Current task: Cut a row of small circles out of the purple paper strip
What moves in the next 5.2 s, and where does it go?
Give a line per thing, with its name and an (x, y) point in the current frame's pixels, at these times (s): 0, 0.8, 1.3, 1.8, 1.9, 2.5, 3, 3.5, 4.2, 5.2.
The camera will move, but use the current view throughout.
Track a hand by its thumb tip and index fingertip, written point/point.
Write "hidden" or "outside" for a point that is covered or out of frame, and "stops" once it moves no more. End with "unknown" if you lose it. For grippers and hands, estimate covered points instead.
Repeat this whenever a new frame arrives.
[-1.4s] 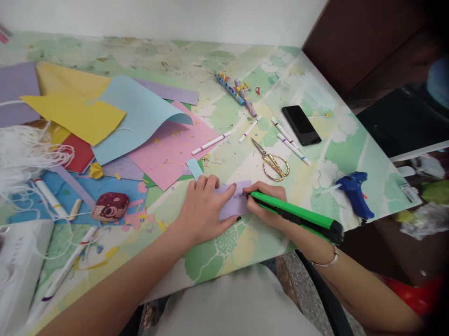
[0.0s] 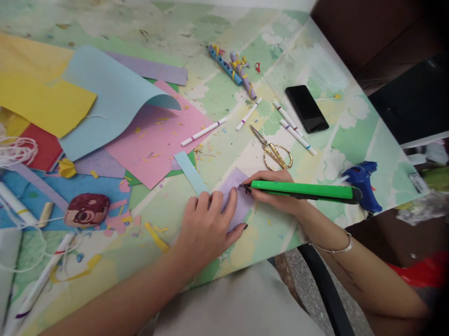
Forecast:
purple paper strip with drawn circles: (232, 203) (232, 203) (231, 203) (232, 203) (232, 203) (241, 213) (241, 212) (241, 213) (237, 214) (242, 215)
left hand: (241, 222)/(235, 191) (240, 222)/(234, 191) (240, 222)/(234, 191) (240, 222)/(234, 192) (240, 222)/(234, 192) (246, 228)/(238, 196) (244, 227)/(239, 194) (245, 227)/(240, 195) (216, 235)/(235, 212) (224, 244)/(237, 214)

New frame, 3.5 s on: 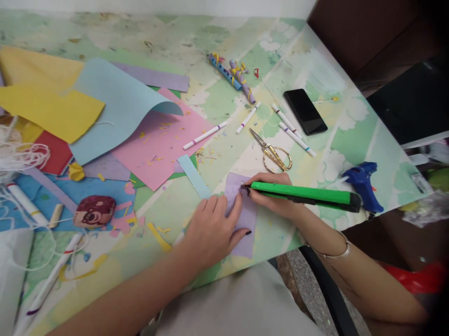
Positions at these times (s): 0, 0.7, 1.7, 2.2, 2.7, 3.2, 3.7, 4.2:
purple paper strip with drawn circles: (242, 214) (238, 215) (243, 216) (244, 216) (250, 217) (252, 216) (251, 216) (257, 213)
green and black utility knife: (302, 194) (301, 193) (303, 198) (300, 208) (300, 207) (302, 211) (302, 214) hidden
left hand: (245, 227)/(241, 196) (217, 236)/(236, 213) (225, 245)/(238, 214) (229, 247)/(238, 215) (246, 246)/(242, 215) (252, 247)/(245, 214) (253, 247)/(244, 214) (257, 231)/(251, 211)

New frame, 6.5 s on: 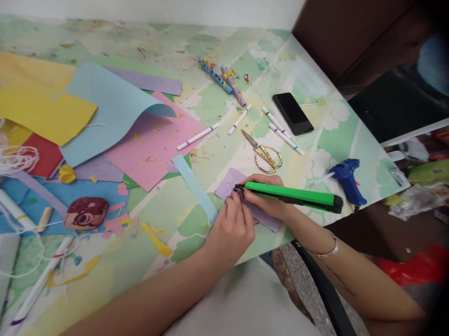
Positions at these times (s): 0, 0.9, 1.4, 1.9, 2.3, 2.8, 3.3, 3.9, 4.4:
purple paper strip with drawn circles: (253, 204) (249, 201) (248, 200) (248, 200) (238, 188) (240, 188) (251, 179) stops
green and black utility knife: (290, 195) (291, 200) (291, 195) (291, 191) (291, 187) (292, 195) (293, 200) (294, 206) (298, 206)
left hand: (254, 213)/(243, 198) (255, 210)/(247, 197) (254, 209)/(247, 198) (254, 211)/(249, 200) (256, 207)/(253, 204) (239, 207)/(236, 203) (240, 204)/(241, 196) stops

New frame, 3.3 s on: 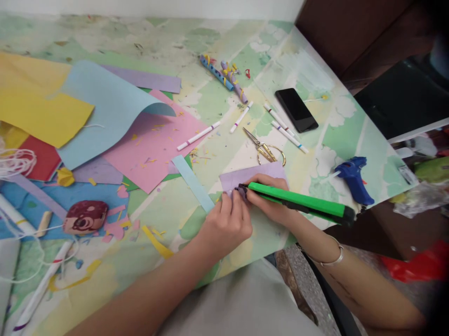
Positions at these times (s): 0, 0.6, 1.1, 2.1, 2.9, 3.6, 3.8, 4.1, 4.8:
purple paper strip with drawn circles: (253, 180) (253, 180) (253, 180) (254, 180) (253, 181) (254, 181) (248, 185) (250, 186) (231, 145)
green and black utility knife: (298, 202) (299, 208) (303, 208) (297, 215) (298, 215) (301, 213) (321, 209) (326, 221) (302, 242)
left hand: (242, 206)/(243, 198) (244, 207)/(245, 198) (244, 204)/(244, 197) (242, 207)/(243, 199) (242, 209)/(243, 198) (242, 206)/(243, 200) (239, 194)/(234, 173) (236, 192)/(233, 188) (227, 181)/(228, 174)
right hand: (248, 191)/(248, 193) (246, 193)/(246, 193) (248, 192)/(247, 193) (246, 194)/(247, 196) (246, 194)/(246, 196) (250, 193)/(250, 196) (263, 185)/(260, 183) (279, 179)/(279, 167) (245, 186)/(256, 184)

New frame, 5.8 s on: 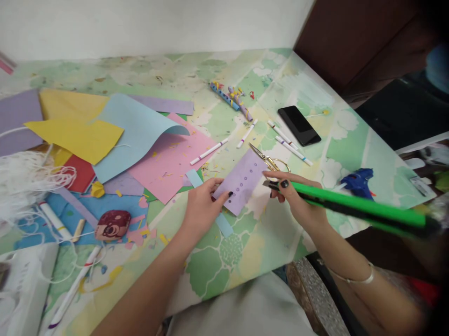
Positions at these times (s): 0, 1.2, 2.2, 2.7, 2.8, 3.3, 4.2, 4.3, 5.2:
purple paper strip with drawn circles: (242, 181) (235, 176) (233, 177) (233, 176) (233, 176) (233, 176) (235, 180) stops
green and black utility knife: (351, 205) (278, 169) (282, 174) (288, 178) (288, 179) (289, 181) (290, 169) (288, 166) (294, 174)
left hand: (230, 193)/(229, 184) (236, 216)/(240, 210) (234, 215)/(238, 204) (234, 215)/(238, 203) (235, 215)/(239, 202) (234, 214)/(239, 202) (241, 210)/(226, 191) (239, 209)/(226, 191) (239, 206)/(226, 190)
right hand: (273, 181)/(264, 176) (237, 185)/(232, 188) (238, 187)/(230, 188) (239, 188)/(232, 189) (239, 188)/(232, 189) (239, 188)/(233, 190) (242, 187)/(235, 186) (244, 188)/(237, 188) (245, 190)/(237, 191)

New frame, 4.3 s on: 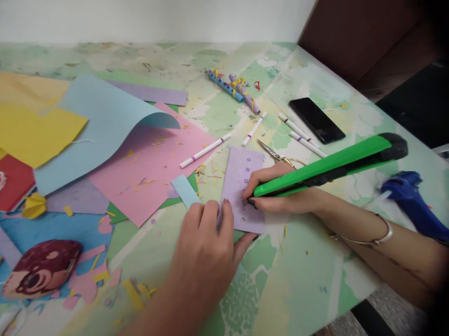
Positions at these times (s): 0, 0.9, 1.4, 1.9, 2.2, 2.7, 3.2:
green and black utility knife: (330, 167) (340, 180) (344, 182) (347, 186) (344, 184) (344, 214) (356, 206)
right hand: (257, 200)/(247, 200) (258, 203)/(247, 204) (256, 204)/(246, 205) (256, 204)/(247, 205) (257, 203)/(246, 203) (255, 208)/(249, 210) (258, 205)/(249, 204)

